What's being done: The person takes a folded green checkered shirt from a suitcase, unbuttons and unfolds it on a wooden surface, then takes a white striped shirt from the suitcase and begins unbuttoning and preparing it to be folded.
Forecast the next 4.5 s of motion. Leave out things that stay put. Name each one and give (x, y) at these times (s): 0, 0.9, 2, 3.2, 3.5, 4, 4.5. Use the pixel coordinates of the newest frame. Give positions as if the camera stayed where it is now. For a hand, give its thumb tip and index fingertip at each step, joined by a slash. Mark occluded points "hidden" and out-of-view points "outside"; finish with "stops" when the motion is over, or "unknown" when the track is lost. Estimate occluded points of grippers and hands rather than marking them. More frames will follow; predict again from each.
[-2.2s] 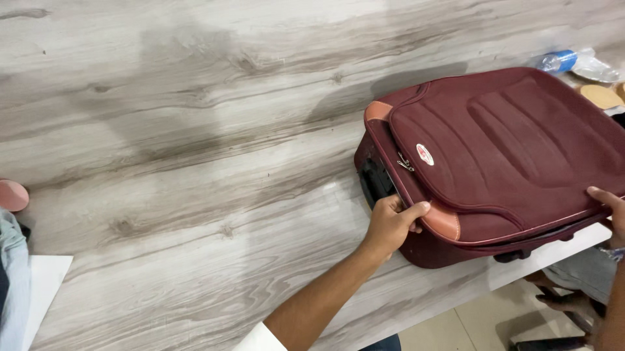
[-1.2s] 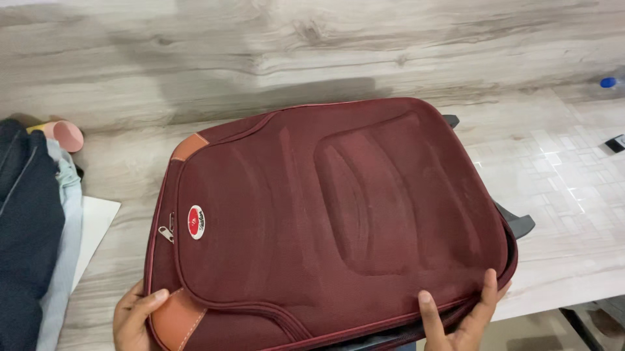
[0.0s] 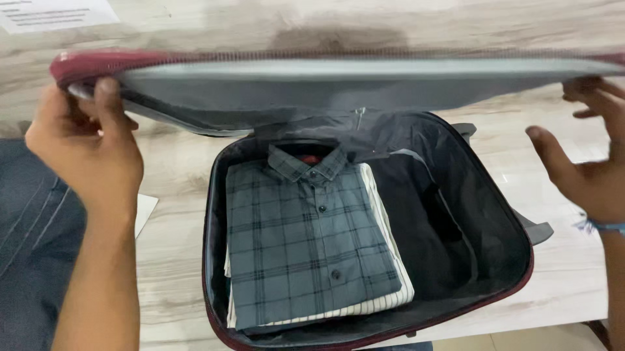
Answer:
maroon suitcase: (366, 219) (373, 196) (409, 217) (519, 221) (549, 218) (597, 198) (597, 198)
green checkered shirt: (308, 239) (308, 239) (308, 239) (308, 239) (308, 239) (308, 239) (491, 218)
left hand: (112, 92)/(109, 99) (192, 36)/(176, 39) (259, 240)/(244, 202) (369, 235)/(352, 195) (401, 230)/(383, 193) (434, 241)/(394, 192) (478, 306)/(501, 278)
right hand: (537, 140)/(570, 110) (443, 78)/(451, 28) (531, 223)/(566, 187) outside outside outside (581, 278)/(588, 266)

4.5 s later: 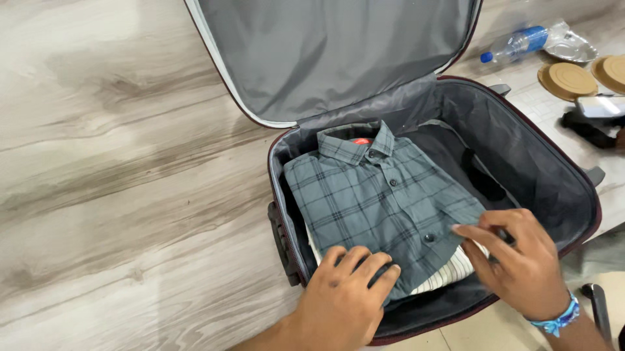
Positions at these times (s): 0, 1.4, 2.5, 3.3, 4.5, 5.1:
green checkered shirt: (381, 210) (331, 222) (215, 322) (236, 338) (236, 317) (236, 322)
left hand: (379, 304)/(391, 271) outside (206, 330)/(208, 310) (225, 287)/(222, 280) (222, 276)/(227, 273) (221, 275)/(227, 272)
right hand: (462, 247)/(463, 236) (373, 253)/(371, 235) (227, 298)/(214, 278) (227, 285)/(231, 281) (221, 287)/(220, 275) (217, 287)/(210, 278)

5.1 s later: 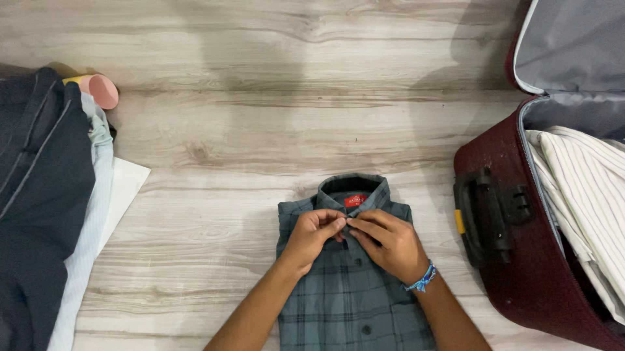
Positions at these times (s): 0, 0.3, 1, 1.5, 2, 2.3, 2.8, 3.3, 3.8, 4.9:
green checkered shirt: (352, 271) (351, 272) (350, 275) (351, 272) (350, 272) (349, 273) (348, 270) (341, 240) (338, 239) (336, 233)
left hand: (342, 219)/(346, 219) (342, 220)/(347, 222) (349, 224)/(351, 221) (349, 225)/(348, 222) (351, 227)/(351, 224) (353, 228)/(351, 221) (365, 257)/(354, 248) (347, 226)/(345, 222) (348, 229)/(345, 224) (357, 278)/(340, 274)
right hand: (353, 230)/(352, 219) (352, 227)/(353, 220) (356, 229)/(363, 220) (357, 231)/(359, 221) (357, 229)/(359, 216) (359, 227)/(362, 216) (371, 212)/(380, 207) (353, 234)/(356, 224) (353, 232)/(357, 228) (368, 228)/(371, 225)

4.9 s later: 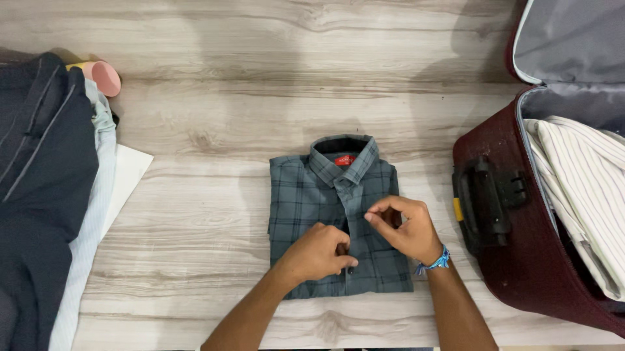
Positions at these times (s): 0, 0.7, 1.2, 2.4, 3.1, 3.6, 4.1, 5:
green checkered shirt: (338, 222) (332, 192) (331, 187) (327, 185) (333, 179) (335, 190) (337, 209) (347, 204)
left hand: (357, 265)/(341, 261) (347, 227)/(347, 212) (350, 218)/(347, 206) (345, 221)/(338, 218) (354, 238)/(350, 216) (332, 215)/(333, 211) (326, 224)/(331, 217) (352, 229)/(342, 225)
right hand: (369, 218)/(372, 214) (355, 232)/(356, 221) (356, 222)/(363, 219) (353, 226)/(351, 216) (377, 216)/(380, 211) (347, 233)/(364, 224) (364, 232)/(388, 192) (373, 213)/(382, 205)

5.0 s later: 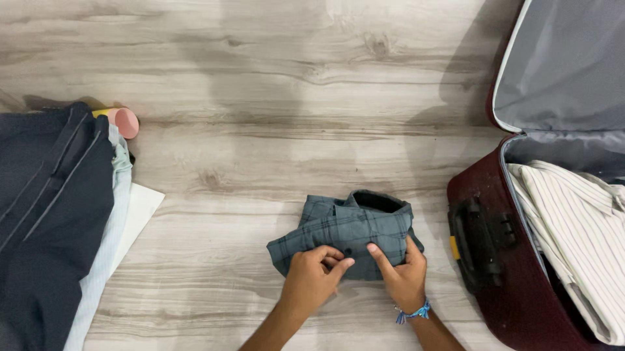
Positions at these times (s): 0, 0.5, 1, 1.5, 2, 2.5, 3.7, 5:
green checkered shirt: (347, 237) (350, 233) (348, 228) (354, 227) (353, 230) (355, 230) (350, 233) (354, 257)
left hand: (351, 262)/(342, 257) (350, 256)/(347, 252) (346, 252)/(343, 254) (349, 270)/(349, 265) (352, 277)/(352, 275) (352, 277)/(351, 273) (351, 272)/(349, 267) (364, 272)/(350, 243)
right hand: (371, 246)/(380, 237) (379, 245)/(379, 235) (377, 250)/(403, 233) (359, 270)/(362, 259) (360, 277)/(365, 268) (358, 276)/(362, 273) (359, 277)/(358, 266) (407, 238)/(410, 230)

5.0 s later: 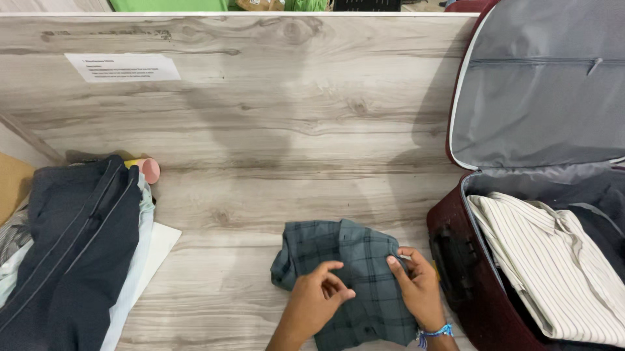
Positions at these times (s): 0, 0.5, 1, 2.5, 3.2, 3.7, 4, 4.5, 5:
green checkered shirt: (347, 278) (346, 278) (346, 275) (314, 238) (318, 233) stops
left hand: (353, 288)/(342, 265) (354, 291)/(350, 288) (354, 289)/(355, 287) (352, 243)/(343, 232) (345, 223)/(344, 218) (345, 233)/(342, 229) stops
right hand: (391, 261)/(394, 254) (392, 266)/(405, 253) (362, 293)/(364, 283) (360, 215)/(364, 212) (351, 224)/(351, 215) (350, 233)/(351, 230) (353, 231)/(353, 229) (354, 233)/(353, 231) (350, 236)/(348, 227)

